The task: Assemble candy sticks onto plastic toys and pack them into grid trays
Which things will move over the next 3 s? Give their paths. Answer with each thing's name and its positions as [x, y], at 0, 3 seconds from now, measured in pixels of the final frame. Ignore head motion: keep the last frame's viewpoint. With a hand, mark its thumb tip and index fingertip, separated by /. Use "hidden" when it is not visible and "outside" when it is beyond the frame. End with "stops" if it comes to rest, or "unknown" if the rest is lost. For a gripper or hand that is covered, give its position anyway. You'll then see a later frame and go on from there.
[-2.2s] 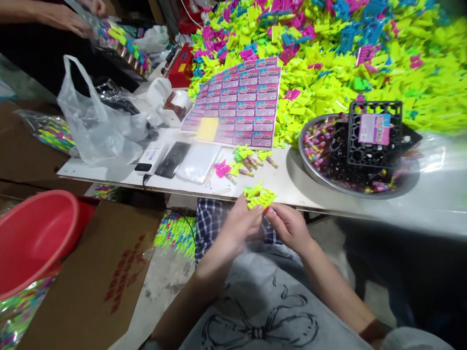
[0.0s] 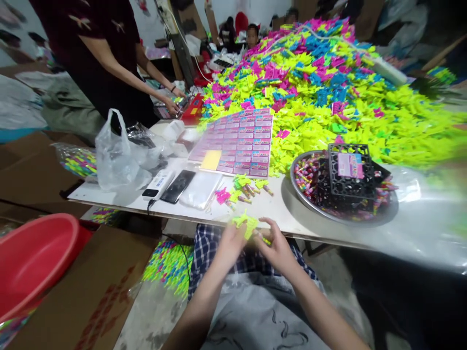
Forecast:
neon yellow plastic toy: [247, 225] [246, 181]
candy stick: [263, 238] [251, 192]
left hand: [248, 224]/[248, 218] [211, 225]/[215, 212]
right hand: [256, 238]/[257, 221] [261, 142]/[259, 144]

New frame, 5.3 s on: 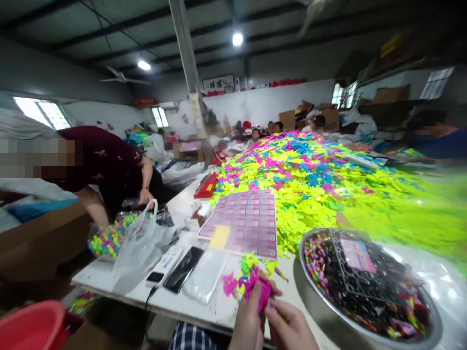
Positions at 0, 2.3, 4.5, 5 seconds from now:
pink plastic toy: [256, 289] hidden hidden [240, 273]

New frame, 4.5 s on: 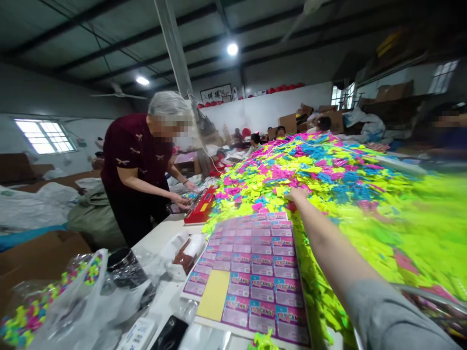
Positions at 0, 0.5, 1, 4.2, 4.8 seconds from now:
right hand: [284, 198]/[293, 191] [296, 214]/[298, 209] unknown

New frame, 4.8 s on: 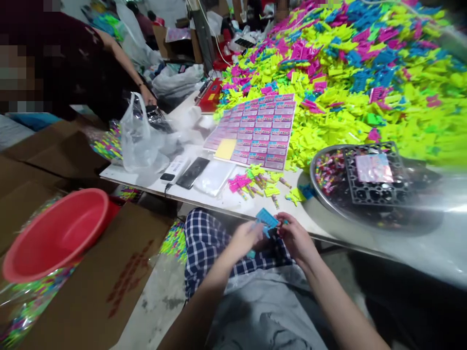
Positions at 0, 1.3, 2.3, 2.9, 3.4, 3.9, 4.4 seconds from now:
blue plastic toy: [267, 220] [252, 240] [248, 229] [244, 234] [239, 206] [250, 177] [250, 177]
candy stick: [282, 223] [271, 232] [256, 245] [257, 250] [252, 215] [259, 188] [259, 188]
left hand: [263, 225]/[261, 238] [248, 244]/[257, 235] [245, 221]/[255, 224] [247, 229]/[256, 231] [212, 211]/[212, 200] [197, 221]/[195, 211] [201, 219]/[200, 209]
right hand: [280, 222]/[280, 214] [263, 238]/[260, 237] [256, 253]/[247, 242] [256, 254]/[246, 246] [248, 217]/[250, 214] [270, 186]/[275, 174] [293, 227]/[299, 209]

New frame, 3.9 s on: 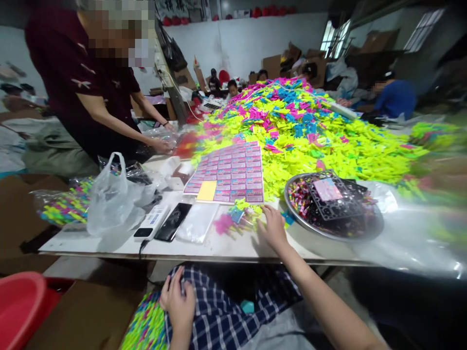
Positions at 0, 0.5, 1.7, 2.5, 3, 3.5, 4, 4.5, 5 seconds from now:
neon yellow plastic toy: [282, 227] [282, 227] [249, 273] [253, 257] [256, 257] [253, 263] [244, 264] [242, 266] [239, 259]
candy stick: hidden hidden hidden [273, 254] [272, 267] [273, 269] [262, 269] [260, 276] [258, 265]
left hand: [187, 281]/[183, 268] [192, 276]/[190, 263] [254, 273]/[244, 261] [258, 263]/[244, 248] [264, 262]/[255, 245] [262, 265]/[248, 255] [253, 267]/[238, 258] [248, 269]/[235, 260] [244, 260]/[232, 252]
right hand: [258, 220]/[260, 208] [289, 258]/[289, 237] [291, 210]/[295, 206] [278, 256]/[271, 255] [274, 274]/[267, 267] [274, 277]/[265, 272] [263, 274]/[256, 265] [256, 280]/[248, 253] [258, 266]/[254, 237]

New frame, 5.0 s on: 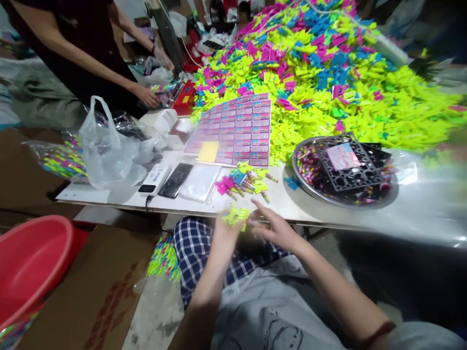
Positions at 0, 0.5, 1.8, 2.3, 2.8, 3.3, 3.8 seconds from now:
neon yellow plastic toy: [236, 217] [238, 181] [246, 187] stops
candy stick: [255, 223] hidden [255, 197] stops
blue plastic toy: [292, 183] [293, 198] [239, 221] [246, 219] [232, 226] [243, 221] [254, 222]
candy stick: hidden hidden hidden hidden [286, 188] [262, 228] [268, 233]
left hand: [241, 218]/[230, 210] [246, 186]/[230, 174] [247, 222]/[236, 214] [252, 221]/[244, 211] [246, 231]/[233, 218] [254, 228]/[241, 216] [262, 231]/[251, 217]
right hand: [254, 224]/[252, 198] [287, 218]/[287, 205] [304, 179]/[308, 177] unknown

